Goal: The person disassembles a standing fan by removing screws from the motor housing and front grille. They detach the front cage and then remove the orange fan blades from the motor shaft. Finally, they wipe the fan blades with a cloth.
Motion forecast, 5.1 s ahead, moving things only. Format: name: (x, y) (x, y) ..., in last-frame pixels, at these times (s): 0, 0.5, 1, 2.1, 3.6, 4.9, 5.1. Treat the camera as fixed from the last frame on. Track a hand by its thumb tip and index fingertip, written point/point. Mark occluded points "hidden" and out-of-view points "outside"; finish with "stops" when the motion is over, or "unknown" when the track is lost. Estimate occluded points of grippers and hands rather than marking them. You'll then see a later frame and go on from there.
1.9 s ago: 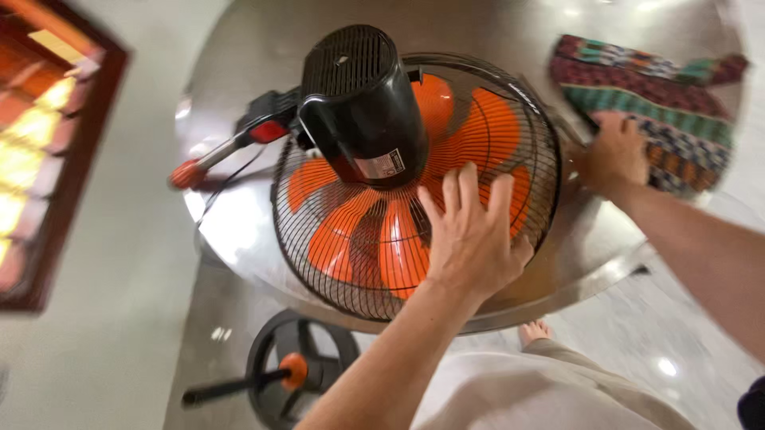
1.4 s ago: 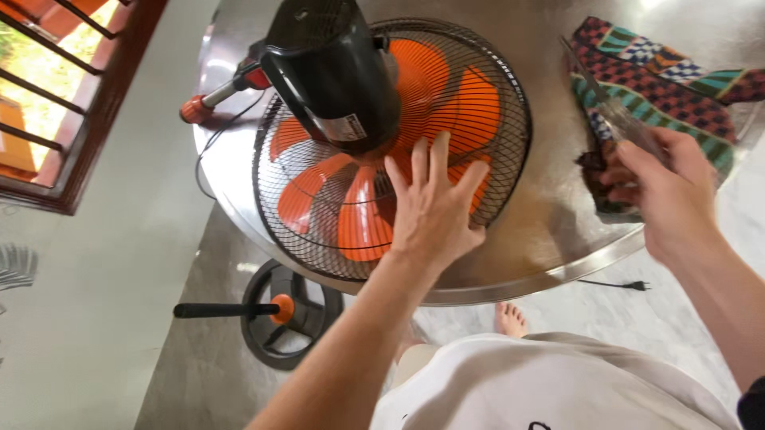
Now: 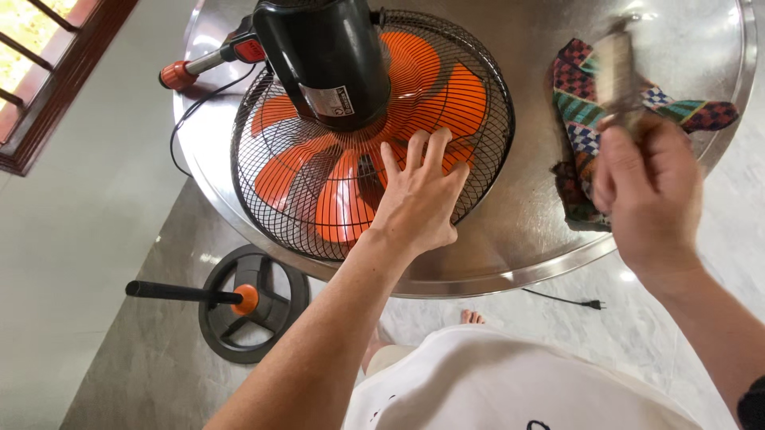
fan head with orange blades and black motor: (361, 127) (361, 127) (361, 127) (361, 127) (361, 127) (369, 122) (372, 116)
screwdriver with clear handle: (619, 90) (574, 89) (521, 93) (505, 92) (481, 130) (541, 154) (564, 158)
left hand: (439, 226)/(459, 173) (440, 229)/(456, 176) (443, 226)/(455, 178) (436, 233)/(458, 177) (435, 243)/(464, 185) (432, 232)/(459, 191) (427, 227)/(454, 187)
right hand: (602, 141)/(600, 160) (544, 101)/(546, 99) (493, 119)/(504, 111) (498, 67)/(493, 77) (452, 101)/(475, 136) (540, 119)/(535, 142) (596, 106)/(584, 128)

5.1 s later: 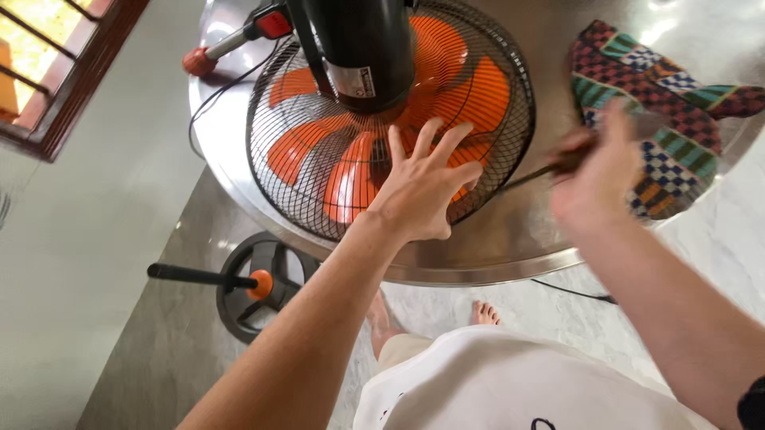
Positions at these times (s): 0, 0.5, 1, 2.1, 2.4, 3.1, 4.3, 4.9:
fan head with orange blades and black motor: (380, 112) (388, 106) (395, 106) (395, 101) (389, 104) (388, 117) (400, 98) (407, 87)
screwdriver with clear handle: (580, 155) (559, 175) (559, 167) (554, 177) (550, 183) (535, 209) (550, 207) (573, 149)
left hand: (436, 226)/(464, 185) (478, 193)/(468, 184) (524, 150)/(480, 77) (510, 121)/(468, 67) (506, 123)/(463, 66) (503, 150)/(476, 83) (405, 187)/(372, 147) (436, 183)/(420, 133)
right hand: (617, 101)/(602, 125) (537, 133)/(530, 144) (538, 139)/(528, 149) (527, 144)/(522, 150) (523, 146)/(518, 153) (523, 175)/(516, 177) (528, 159)/(518, 166) (549, 120)/(550, 125)

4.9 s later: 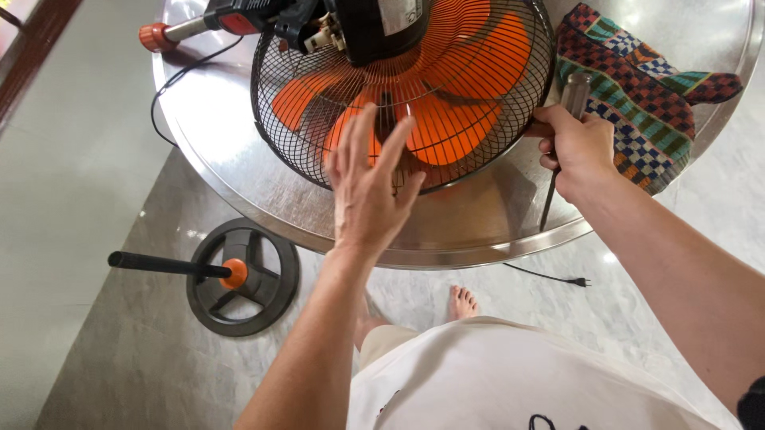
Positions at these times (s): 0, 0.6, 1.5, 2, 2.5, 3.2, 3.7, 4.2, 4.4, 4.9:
fan head with orange blades and black motor: (394, 69) (394, 67) (393, 68) (399, 68) (405, 69) (415, 60) (401, 46) (403, 50) (405, 56) (353, 62)
screwdriver with clear handle: (564, 143) (550, 154) (506, 182) (506, 183) (522, 187) (530, 190) (526, 167) hidden hidden hidden
left hand: (423, 176)/(408, 121) (423, 178)/(390, 114) (447, 174)/(421, 96) (456, 175)/(453, 71) (452, 156)/(467, 57) (400, 175)/(380, 65) (434, 134)/(396, 72) (385, 130)/(375, 90) (270, 151)/(255, 130) (354, 160)/(339, 100)
right hand: (541, 112)/(542, 117) (536, 121)/(537, 130) (500, 159)/(501, 164) (497, 159)/(499, 161) (505, 166)/(515, 173) (492, 165)/(500, 175) (545, 132)/(541, 128) (501, 130)/(494, 139) (502, 141)/(490, 151) (431, 173)/(422, 176)

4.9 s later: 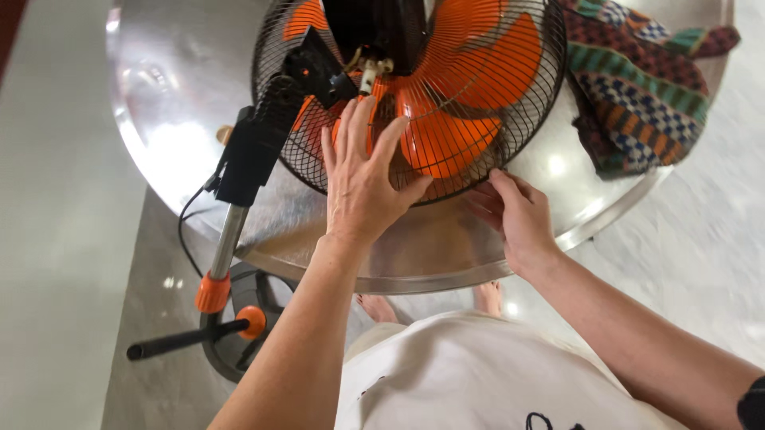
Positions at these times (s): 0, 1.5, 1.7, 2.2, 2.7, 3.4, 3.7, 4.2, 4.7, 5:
fan head with orange blades and black motor: (397, 74) (380, 79) (381, 75) (395, 69) (396, 70) (395, 56) (388, 54) (382, 34) (382, 37) (378, 32)
left hand: (424, 179)/(403, 120) (327, 113)/(313, 92) (329, 154)/(312, 124) (393, 183)/(382, 122) (396, 187)/(380, 115) (321, 222)/(253, 175) (307, 228)/(253, 185) (282, 195)/(228, 163) (284, 183)/(238, 157) (286, 188)/(241, 164)
right hand: (498, 172)/(484, 177) (422, 204)/(419, 208) (437, 194)/(435, 191) (433, 192)/(429, 184) (428, 199)/(436, 178) (517, 150)/(508, 147) (524, 108)/(526, 107) (542, 61)/(539, 63) (534, 94)/(536, 81) (541, 45)/(556, 44)

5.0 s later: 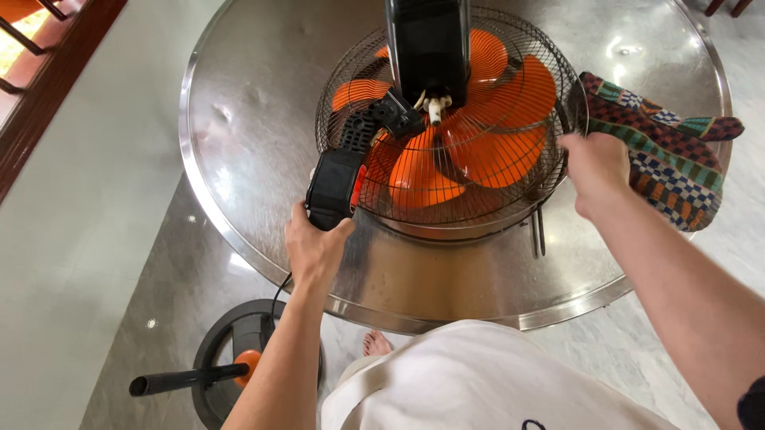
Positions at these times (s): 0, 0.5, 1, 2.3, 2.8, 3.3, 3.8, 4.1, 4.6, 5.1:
fan head with orange blades and black motor: (442, 113) (435, 103) (433, 99) (294, 55) (265, 34) (239, 56) (242, 76) (239, 79) (270, 96) (292, 111)
front wire grille with black rim ring: (447, 149) (447, 149) (447, 149) (447, 149) (447, 154) (464, 145) (503, 121) (593, 37) (526, 69) (508, 88)
left hand: (348, 224)/(311, 201) (341, 212)/(295, 163) (345, 191)/(298, 147) (260, 138)/(229, 112) (224, 150)/(220, 129) (208, 145)/(219, 143) (206, 161)/(209, 161) (220, 176)/(227, 172) (290, 194)/(293, 189) (343, 200)/(337, 195)
right hand: (566, 138)/(577, 139) (565, 103)/(558, 103) (558, 86)/(537, 74) unknown

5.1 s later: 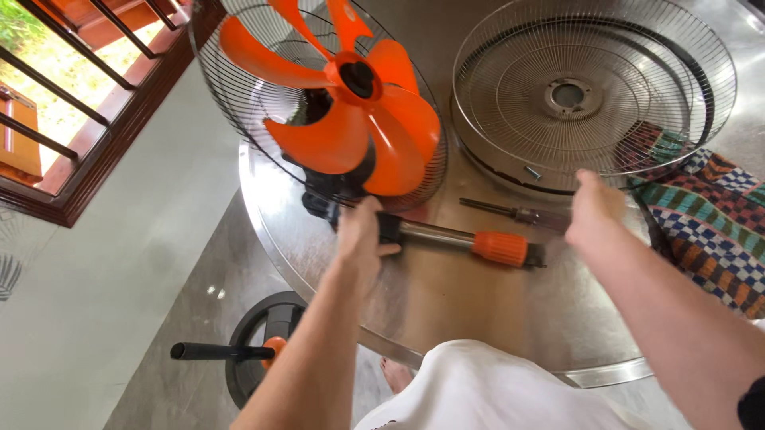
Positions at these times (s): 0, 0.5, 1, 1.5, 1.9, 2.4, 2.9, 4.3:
fan head with orange blades and black motor: (337, 105) (351, 118) (348, 126) (337, 136) (338, 134) (338, 138) (350, 134) (364, 138)
front wire grille with black rim ring: (580, 96) (555, 91) stops
left hand: (378, 202)/(373, 195) (395, 218)/(388, 203) (332, 209)/(299, 185) (302, 218)/(253, 181) (295, 217)/(253, 185) (248, 194)/(219, 163) (246, 198)/(222, 165) (393, 170)/(357, 134)
right hand: (574, 173)/(593, 186) (382, 183)/(417, 134) (395, 182)/(415, 146) (340, 98)/(363, 85) (342, 106)/(362, 58) (364, 140)/(368, 72) (388, 149)/(362, 62) (372, 123)/(404, 118)

